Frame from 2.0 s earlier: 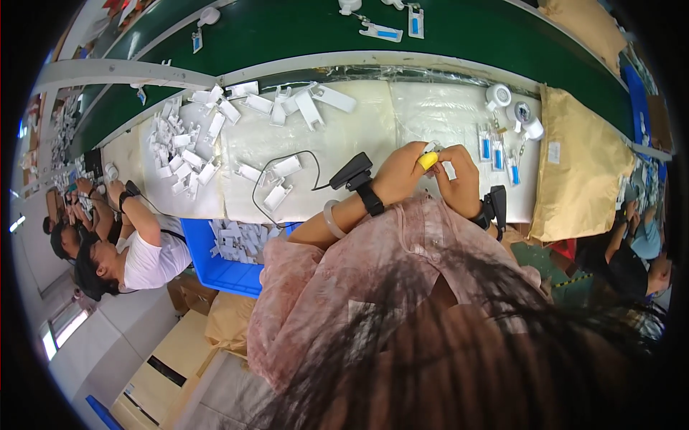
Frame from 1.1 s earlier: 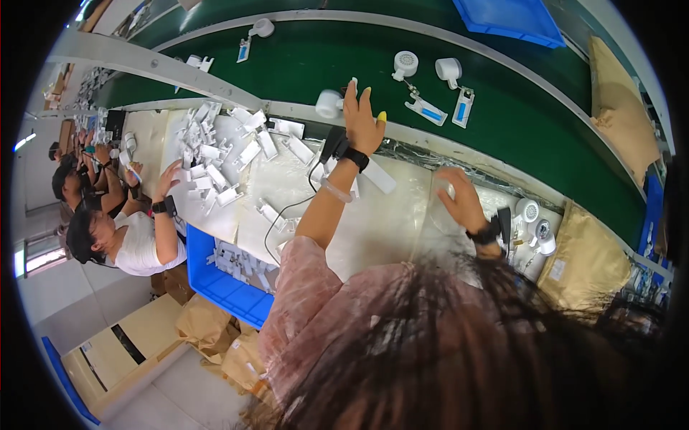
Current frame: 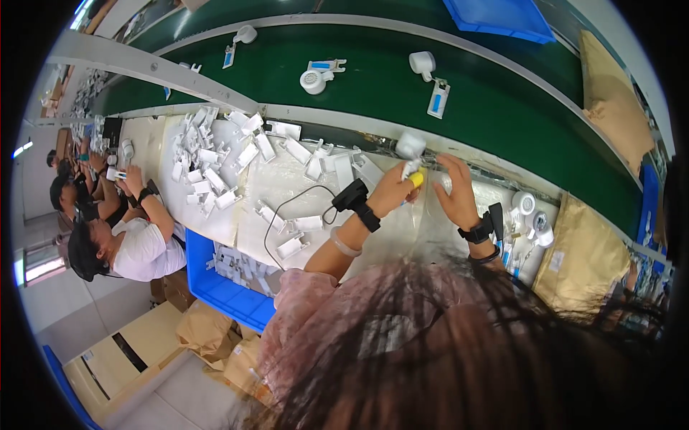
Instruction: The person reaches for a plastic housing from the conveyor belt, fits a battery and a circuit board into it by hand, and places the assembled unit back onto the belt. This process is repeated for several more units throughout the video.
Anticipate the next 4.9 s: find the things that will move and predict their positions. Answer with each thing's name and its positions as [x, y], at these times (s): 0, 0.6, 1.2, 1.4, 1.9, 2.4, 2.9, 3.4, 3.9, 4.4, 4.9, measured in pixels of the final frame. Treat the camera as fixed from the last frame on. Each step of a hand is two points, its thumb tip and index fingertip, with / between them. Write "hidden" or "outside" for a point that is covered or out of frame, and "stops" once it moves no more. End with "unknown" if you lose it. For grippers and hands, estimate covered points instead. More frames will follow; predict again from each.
white housing with blue battery and round head: [412, 164] [428, 237] [448, 258] [452, 261] [456, 270] [458, 277] [457, 282] [456, 281] [457, 285] [454, 276] [435, 148]
left hand: [419, 179]/[423, 172] [426, 244]/[435, 234] [441, 252]/[451, 240] [442, 257]/[455, 244] [445, 269]/[456, 249] [446, 274]/[459, 252] [448, 278]/[459, 260] [449, 274]/[460, 258] [447, 278]/[455, 260] [445, 259]/[450, 255] [422, 140]/[422, 131]
right hand: [436, 185]/[436, 165] [438, 276]/[430, 267] [465, 261]/[469, 255] [467, 267]/[472, 262] [462, 271]/[467, 271] [461, 271]/[466, 272] [460, 273]/[465, 274] [456, 274]/[461, 275] [455, 277]/[459, 279] [448, 270]/[456, 265] [434, 245]/[438, 229]

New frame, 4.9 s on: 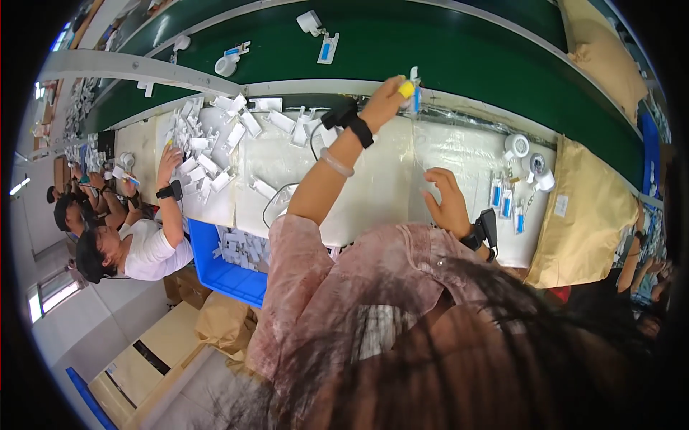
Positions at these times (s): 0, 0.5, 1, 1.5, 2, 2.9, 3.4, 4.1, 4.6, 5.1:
white housing with blue battery and round head: [415, 94] [358, 60] stops
white housing with blue battery and round head: [326, 46] [321, 40] [344, 46] [447, 197] [431, 189] [440, 193] [449, 189] [448, 188] [446, 183] [448, 180]
left hand: [403, 91]/[402, 83] [333, 51]/[310, 45] [348, 53]/[348, 47] [419, 201]/[432, 196] [406, 183]/[413, 165] [432, 180]/[443, 172] [435, 198]/[447, 178] [440, 201]/[442, 186] [438, 193]/[443, 184] [438, 190]/[443, 181]
right hand: [428, 192]/[430, 175] [411, 190]/[409, 180] [417, 187]/[415, 173] [434, 194]/[429, 183] [437, 203]/[433, 208] [459, 192]/[463, 184] [457, 194]/[460, 190] [455, 192]/[458, 187] stops

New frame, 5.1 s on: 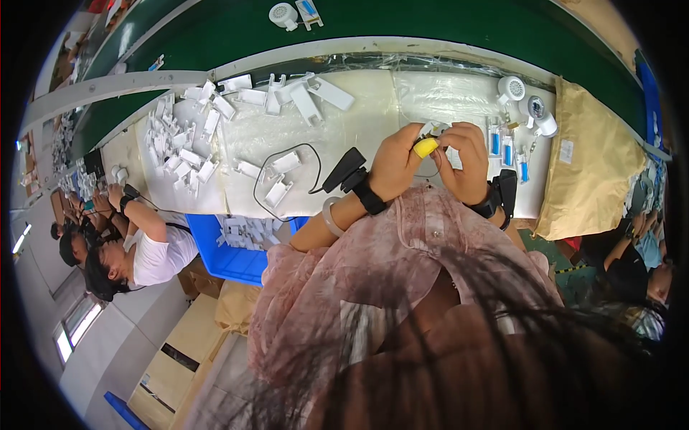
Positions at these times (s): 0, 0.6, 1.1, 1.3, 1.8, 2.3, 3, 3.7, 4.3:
white housing with blue battery and round head: [432, 134] [432, 138] [397, 84] [332, 27] outside stops
white housing with blue battery and round head: [495, 138] [495, 138] [495, 138] [495, 138] [491, 131] [444, 153] [436, 177] [443, 182] [455, 218]
left hand: [425, 146]/[430, 135] [428, 150]/[433, 141] [385, 85]/[391, 75] [327, 35]/[312, 19] [420, 144]/[427, 134] [439, 136]/[436, 134] [448, 166]/[447, 162] [441, 172]/[447, 163] [448, 202]/[459, 175]
right hand: [439, 144]/[441, 140] [437, 148]/[440, 146] [466, 127]/[470, 118] [513, 138]/[517, 130] [480, 143]/[495, 140] [436, 166]/[445, 148] [462, 171]/[461, 165] [469, 192]/[470, 191] [469, 205]/[474, 207]

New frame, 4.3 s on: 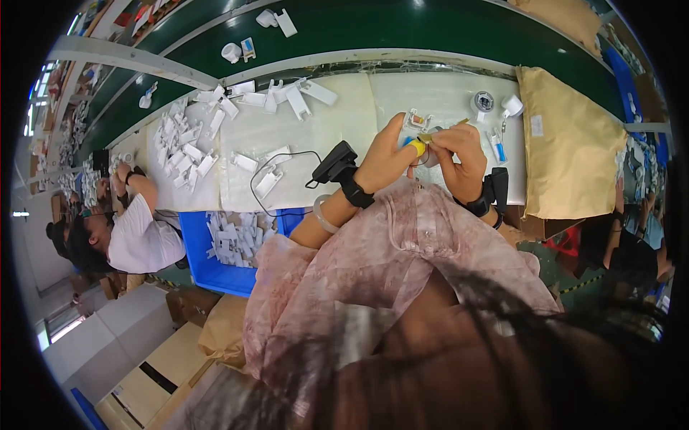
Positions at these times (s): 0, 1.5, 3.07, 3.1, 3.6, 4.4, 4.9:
white housing with blue battery and round head: [416, 133] [416, 129] outside stops
white housing with blue battery and round head: hidden hidden [454, 144] [450, 143] [419, 150] [421, 140] [408, 129]
left hand: [416, 146]/[423, 123] [422, 146]/[425, 129] [386, 112]/[391, 109] [397, 126]/[401, 123] [416, 143]/[416, 144] [420, 147]/[412, 134] [409, 121]/[416, 114]
right hand: [436, 145]/[438, 139] [432, 141]/[433, 134] [452, 158]/[462, 145] [448, 157]/[458, 145] [436, 145]/[432, 135] [438, 149]/[435, 143] [441, 126]/[441, 113]

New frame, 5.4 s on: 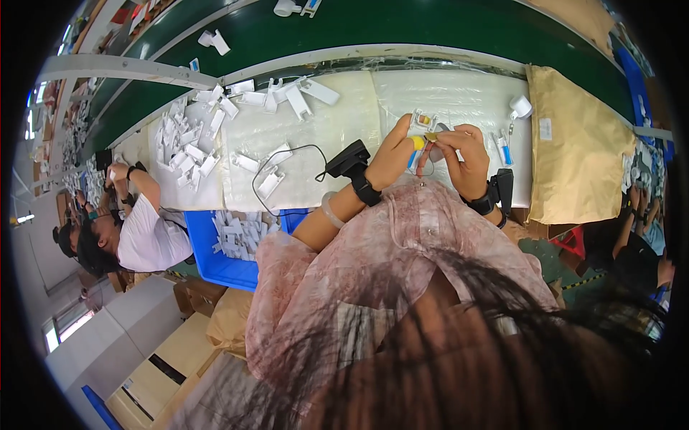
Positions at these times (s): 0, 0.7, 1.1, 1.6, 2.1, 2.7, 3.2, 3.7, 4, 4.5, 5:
white housing with blue battery and round head: [420, 135] [432, 138] [433, 138] [430, 132] [429, 121] [376, 30] outside stops
white housing with blue battery and round head: [505, 149] [505, 149] [505, 149] [505, 149] [505, 149] [505, 149] [458, 137] [428, 138] [405, 137] [416, 122] [418, 126]
left hand: [417, 141]/[428, 125] [424, 147]/[428, 133] [421, 151]/[427, 135] [428, 148]/[430, 131] [423, 143]/[425, 137] [338, 48]/[341, 49] [430, 136]/[432, 137] [431, 145]/[430, 149] [417, 137]/[419, 137] [411, 130]/[420, 126] [420, 140]/[424, 126]
right hand: [442, 144]/[442, 138] [443, 146]/[443, 140] [441, 144]/[441, 139] [441, 144]/[440, 138] [435, 145]/[436, 139] [496, 155]/[512, 144] [447, 147]/[453, 146] [430, 149]/[427, 132] [428, 150]/[423, 149] [437, 141]/[436, 133] [445, 138]/[443, 131]

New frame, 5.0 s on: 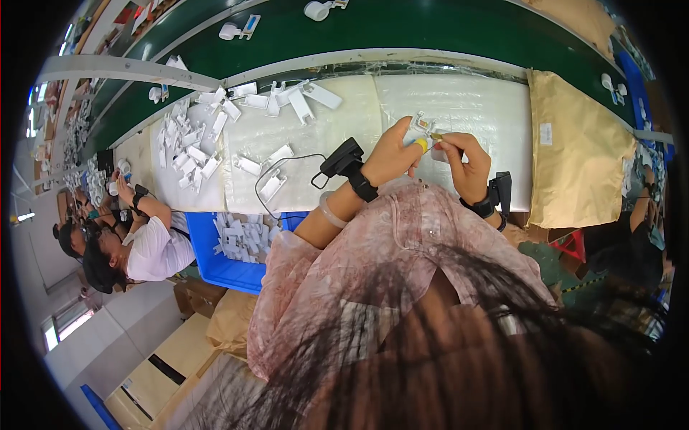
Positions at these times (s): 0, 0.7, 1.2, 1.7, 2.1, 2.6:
white housing with blue battery and round head: [420, 132] [430, 141] [431, 143] [430, 144] [433, 143] [398, 105]
left hand: [421, 145]/[426, 132] [428, 159]/[426, 138] [429, 160]/[429, 137] [434, 155]/[436, 142] [429, 147]/[435, 144] [394, 89]/[401, 88]
right hand: [446, 144]/[444, 137] [441, 152]/[443, 146] [442, 151]/[443, 147] [443, 154]/[445, 148] [441, 153]/[444, 149] [432, 146]/[436, 128]

